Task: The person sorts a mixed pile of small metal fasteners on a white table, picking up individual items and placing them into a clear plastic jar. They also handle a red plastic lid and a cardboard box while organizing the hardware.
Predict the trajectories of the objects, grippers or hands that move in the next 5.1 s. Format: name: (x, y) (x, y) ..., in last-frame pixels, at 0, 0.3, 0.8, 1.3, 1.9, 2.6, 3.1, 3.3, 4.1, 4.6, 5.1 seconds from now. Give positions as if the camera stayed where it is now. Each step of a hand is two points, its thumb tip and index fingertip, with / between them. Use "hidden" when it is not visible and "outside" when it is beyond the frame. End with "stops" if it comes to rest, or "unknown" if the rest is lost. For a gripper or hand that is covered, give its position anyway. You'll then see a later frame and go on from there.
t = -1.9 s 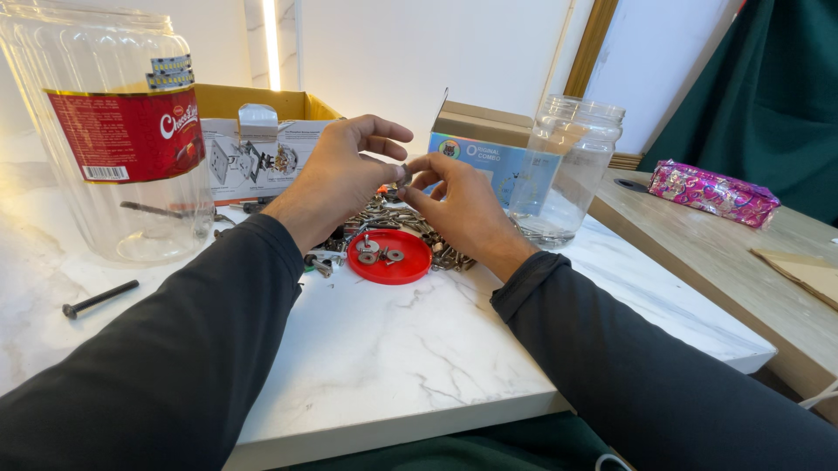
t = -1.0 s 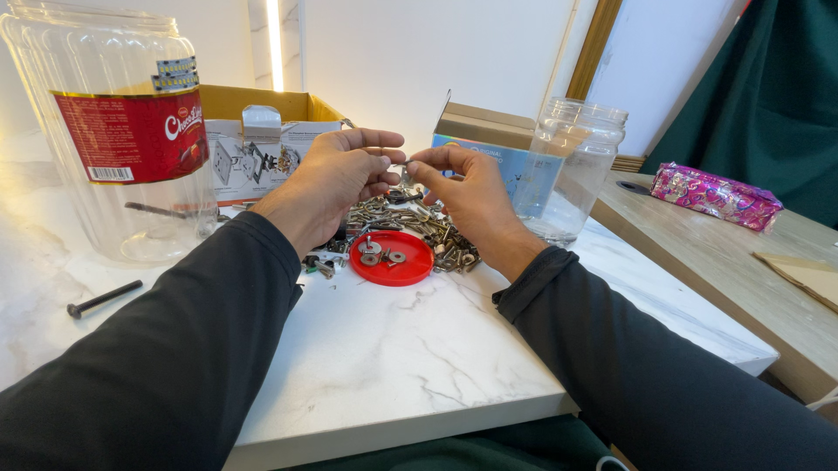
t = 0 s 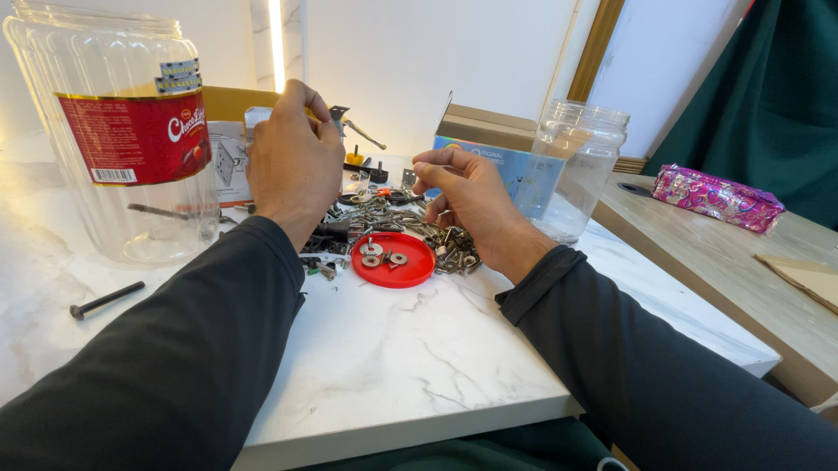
small metal bracket: (337, 115) (316, 102) (284, 108) hidden hidden hidden hidden hidden hidden hidden hidden
metal screw hook: hidden hidden hidden hidden hidden hidden hidden hidden hidden (369, 157) (414, 187)
left hand: (329, 124)/(322, 119) (304, 117)/(320, 119) (321, 168)/(277, 108) (333, 144)/(313, 107) (331, 213)/(352, 190) (361, 199)/(358, 187) (359, 207)/(360, 203) (367, 207)/(354, 213) (357, 196)/(357, 189) (359, 154)/(371, 147) (411, 164)/(419, 154)
right hand: (419, 167)/(415, 170) (411, 174)/(408, 178) (408, 182)/(404, 183) (408, 192)/(407, 190) (411, 225)/(406, 212) (418, 222)/(406, 214) (411, 224)/(407, 215) (411, 222)/(407, 215) (412, 222)/(408, 215) (411, 217)/(408, 207) (412, 187)/(406, 176)

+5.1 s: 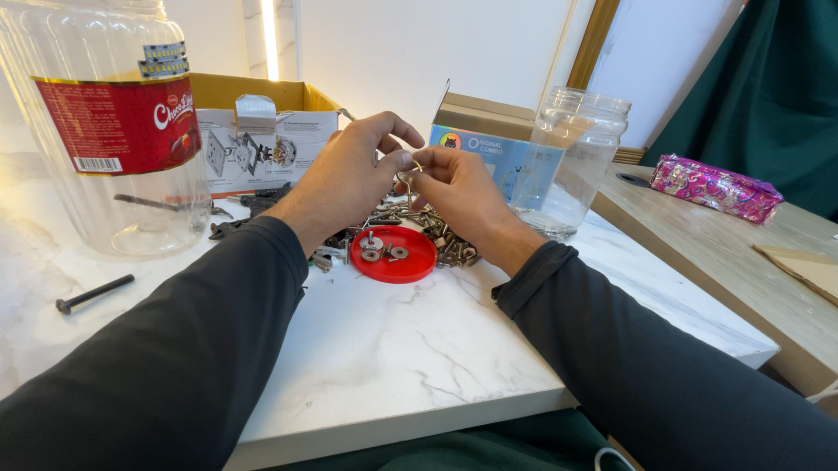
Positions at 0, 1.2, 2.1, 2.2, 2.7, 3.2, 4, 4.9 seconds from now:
metal screw hook: (410, 177) (417, 150) (299, 77) (292, 77) hidden hidden hidden hidden
black electrical plug: (327, 224) (327, 224) (327, 224) (327, 224) (327, 224) (327, 224) (338, 224) (379, 162)
left hand: (406, 153)/(414, 142) (419, 169)/(410, 177) (286, 87)/(280, 74) (287, 88)/(271, 59) (307, 153)/(281, 123) (327, 167)/(336, 156) (333, 237)/(347, 210) (370, 168)/(374, 157)
right hand: (407, 176)/(401, 165) (423, 147)/(425, 147) (424, 136)/(418, 145) (425, 135)/(418, 146) (425, 135)/(418, 146) (389, 197)/(393, 192) (382, 203)/(390, 201) (387, 173)/(387, 155)

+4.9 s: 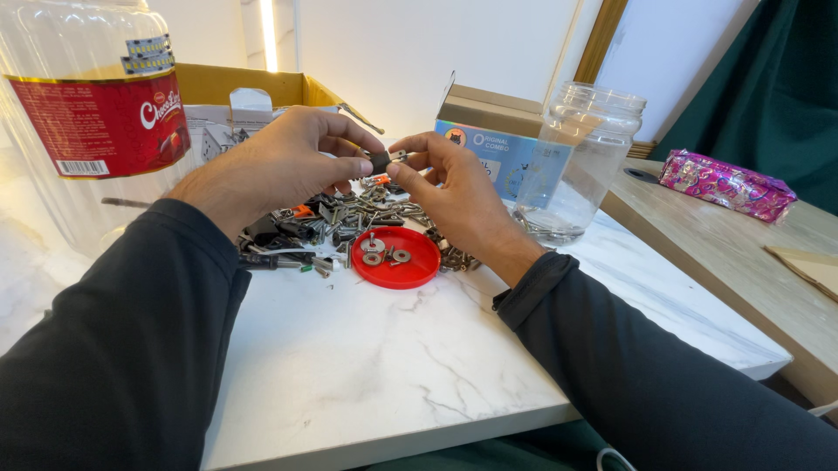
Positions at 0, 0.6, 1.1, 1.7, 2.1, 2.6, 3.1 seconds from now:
black electrical plug: (381, 161) (412, 147) (451, 144) (452, 153) (449, 157) stops
left hand: (372, 166)/(376, 154) (335, 134)/(350, 134) (302, 100)/(322, 139) (314, 234)/(321, 214) (321, 225)/(340, 200) (293, 235)/(324, 221) (293, 229)/(320, 217)
right hand: (389, 171)/(390, 152) (419, 150)/(426, 141) (433, 157)/(442, 148) (432, 161)/(440, 149) stops

